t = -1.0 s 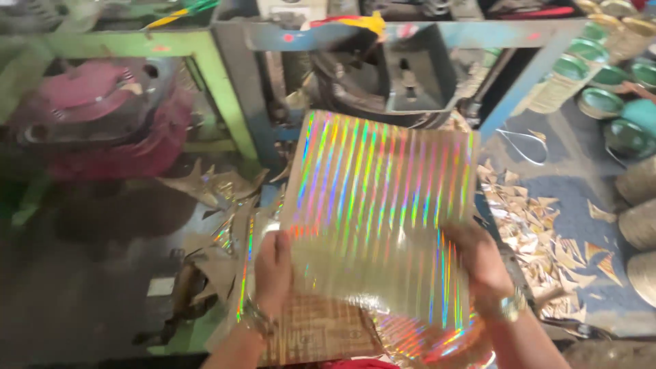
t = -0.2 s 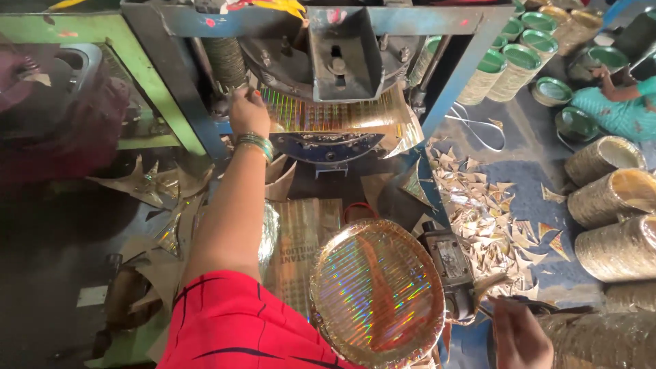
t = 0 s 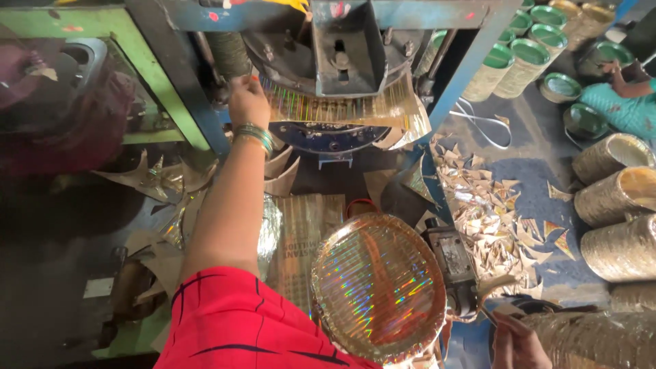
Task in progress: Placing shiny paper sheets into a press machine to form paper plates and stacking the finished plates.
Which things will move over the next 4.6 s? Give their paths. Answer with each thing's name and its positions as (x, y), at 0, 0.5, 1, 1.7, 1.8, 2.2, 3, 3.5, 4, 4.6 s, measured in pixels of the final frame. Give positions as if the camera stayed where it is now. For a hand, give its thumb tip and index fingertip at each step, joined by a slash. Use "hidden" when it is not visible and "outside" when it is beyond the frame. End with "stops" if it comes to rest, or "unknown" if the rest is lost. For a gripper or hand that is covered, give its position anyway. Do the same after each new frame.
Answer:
holographic paper sheet: (336, 109) (326, 96) hidden hidden hidden hidden hidden hidden hidden hidden
shiny round paper plate: (378, 287) (378, 287) (368, 271) outside outside outside hidden hidden hidden hidden
holographic paper sheet: (292, 246) (292, 246) (292, 246) (292, 246) (292, 246) (292, 246) (259, 270) stops
left hand: (254, 80)/(250, 80) (299, 210)/(297, 208) (330, 246)/(322, 236) (388, 323)/(401, 284) (393, 323)/(407, 285) (397, 312)/(406, 281) (273, 212)/(273, 208) (263, 215)/(263, 202) (261, 216)/(258, 211) (253, 218)/(251, 214)
right hand: (504, 331)/(504, 319) (498, 327)/(496, 319) (458, 268)/(476, 245) outside outside outside (390, 296)/(390, 266) (330, 219)/(335, 212) (304, 220)/(305, 203) (296, 228)/(292, 220)

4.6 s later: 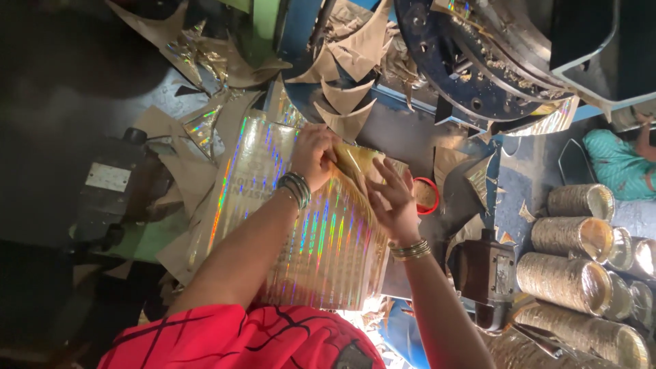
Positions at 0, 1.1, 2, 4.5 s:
holographic paper sheet: (308, 217) (298, 220) (334, 228) outside
left hand: (323, 157)/(327, 153) (325, 157)/(327, 158) (339, 156)/(345, 146) outside
right hand: (372, 190)/(369, 178) (371, 194)/(372, 191) (551, 361)/(553, 350) (551, 368)/(578, 324)

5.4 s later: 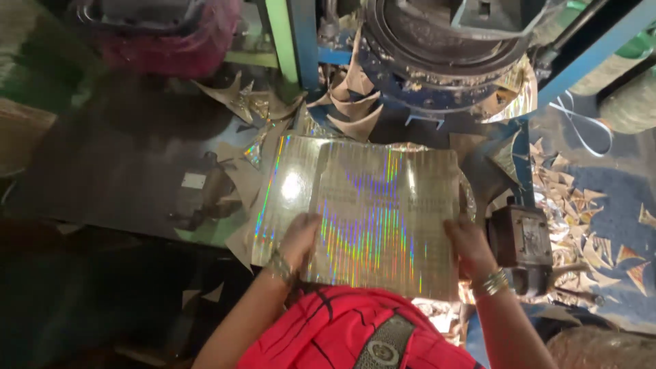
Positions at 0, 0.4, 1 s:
holographic paper sheet: (384, 218) (418, 189) (452, 57)
left hand: (317, 218)/(319, 220) (318, 205)/(322, 213) (370, 25)/(367, 27)
right hand: (450, 225)/(445, 226) (499, 206)/(489, 201) (564, 260)/(562, 253)

